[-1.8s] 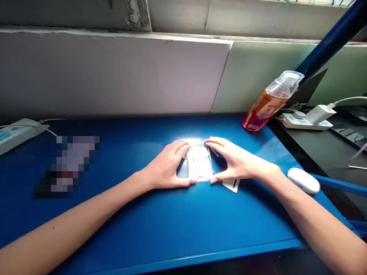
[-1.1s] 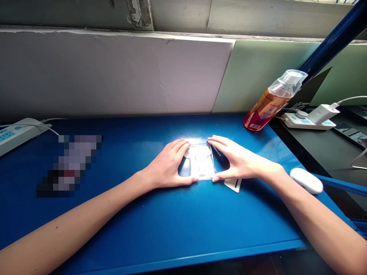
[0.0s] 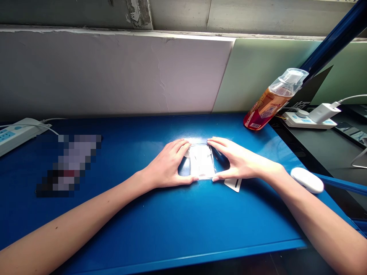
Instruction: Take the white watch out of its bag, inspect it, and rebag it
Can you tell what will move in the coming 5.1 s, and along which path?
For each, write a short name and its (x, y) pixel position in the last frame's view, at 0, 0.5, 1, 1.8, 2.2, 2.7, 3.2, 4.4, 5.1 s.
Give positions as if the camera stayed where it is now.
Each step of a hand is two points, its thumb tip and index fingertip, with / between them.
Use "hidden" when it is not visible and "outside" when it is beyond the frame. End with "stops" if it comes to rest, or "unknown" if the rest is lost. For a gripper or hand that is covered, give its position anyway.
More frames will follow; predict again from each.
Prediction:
left hand: (197, 181)/(195, 145) (197, 181)/(193, 146) (197, 181)/(194, 146) (198, 184)/(193, 148) (198, 184)/(192, 148) (198, 183)/(193, 147) (198, 183)/(193, 147) (188, 156)/(194, 148) (196, 175)/(188, 149)
right hand: (214, 183)/(206, 142) (214, 182)/(206, 143) (214, 183)/(206, 143) (215, 184)/(207, 143) (214, 181)/(207, 143) (214, 182)/(208, 143) (214, 182)/(206, 142) (212, 171)/(206, 146) (213, 174)/(208, 146)

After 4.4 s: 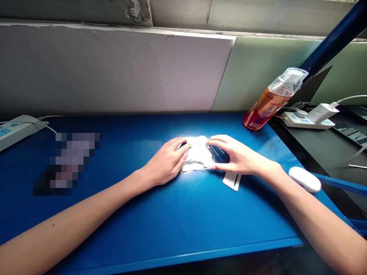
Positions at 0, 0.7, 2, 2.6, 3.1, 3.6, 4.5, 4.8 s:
left hand: (187, 155)/(193, 147) (195, 174)/(187, 148) (192, 172)/(187, 149) (192, 179)/(189, 150) stops
right hand: (210, 170)/(205, 145) (212, 173)/(207, 145) (215, 176)/(209, 148) (217, 175)/(214, 150) stops

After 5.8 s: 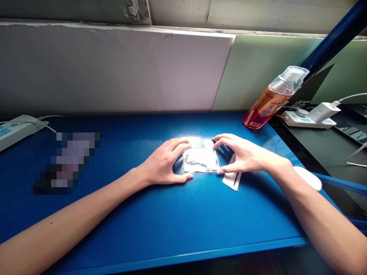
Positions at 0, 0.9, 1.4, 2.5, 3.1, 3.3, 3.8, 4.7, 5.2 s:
left hand: (191, 177)/(193, 149) (184, 160)/(187, 151) (191, 171)/(194, 148) (188, 171)/(192, 149) (190, 174)/(189, 149) (189, 174)/(187, 151) (192, 179)/(187, 151) (192, 176)/(189, 145) (193, 174)/(194, 146)
right hand: (219, 175)/(213, 151) (216, 151)/(214, 153) (216, 145)/(215, 148) (209, 172)/(205, 150) (212, 174)/(207, 150) (215, 178)/(207, 147) (217, 177)/(209, 147) (209, 174)/(204, 147) (208, 160)/(205, 146)

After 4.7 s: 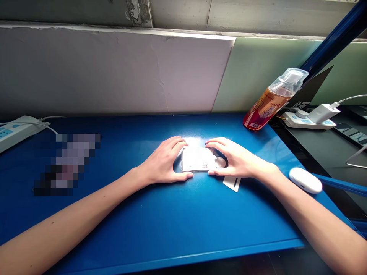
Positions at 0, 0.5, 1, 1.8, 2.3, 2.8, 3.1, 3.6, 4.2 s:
left hand: (192, 177)/(189, 146) (193, 175)/(194, 147) (194, 177)/(199, 151) (184, 171)/(194, 151) (194, 170)/(192, 145) (193, 165)/(192, 148) (194, 168)/(193, 149) (192, 167)/(190, 147) (191, 167)/(190, 147)
right hand: (210, 175)/(204, 148) (209, 161)/(205, 147) (214, 159)/(205, 154) (214, 151)/(211, 150) (208, 162)/(203, 154) (205, 163)/(202, 155) (205, 162)/(203, 158) (213, 159)/(209, 154) (204, 162)/(202, 153)

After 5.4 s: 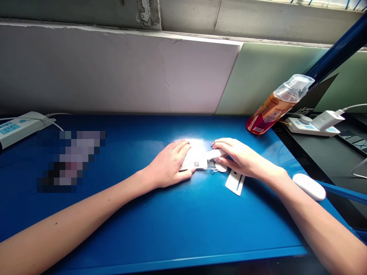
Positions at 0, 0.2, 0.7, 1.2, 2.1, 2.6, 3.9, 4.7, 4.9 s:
clear plastic bag with white label: (198, 158) (198, 157) (194, 156) (188, 157) stops
white wristwatch: (214, 154) (216, 150) (210, 139) (206, 150) (207, 148) stops
left hand: (195, 170)/(194, 149) (193, 169)/(192, 149) (189, 154)/(188, 137) (196, 157)/(198, 157) (218, 156)/(227, 166) (217, 156)/(230, 170) (214, 155)/(226, 167) stops
right hand: (216, 161)/(212, 150) (222, 154)/(217, 144) (223, 144)/(220, 135) (208, 155)/(205, 147) (207, 127)/(190, 127) (216, 121)/(194, 119) (236, 113)/(196, 126) stops

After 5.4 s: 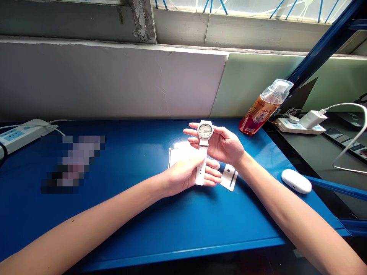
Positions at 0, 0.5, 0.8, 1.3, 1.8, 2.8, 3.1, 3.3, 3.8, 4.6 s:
left hand: (209, 153)/(219, 167) (215, 156)/(216, 162) (214, 157)/(219, 165) (218, 161)/(219, 164) (215, 163)/(220, 164) (213, 163)/(219, 165) (213, 164)/(219, 165) (212, 164)/(220, 166) stops
right hand: (210, 127)/(191, 124) (210, 119)/(203, 125) (205, 130)/(195, 122) (208, 125)/(193, 126) (216, 119)/(191, 124) (208, 133)/(193, 127) (205, 135)/(193, 127) (205, 133)/(193, 127) (203, 133)/(194, 125) (205, 130)/(192, 129)

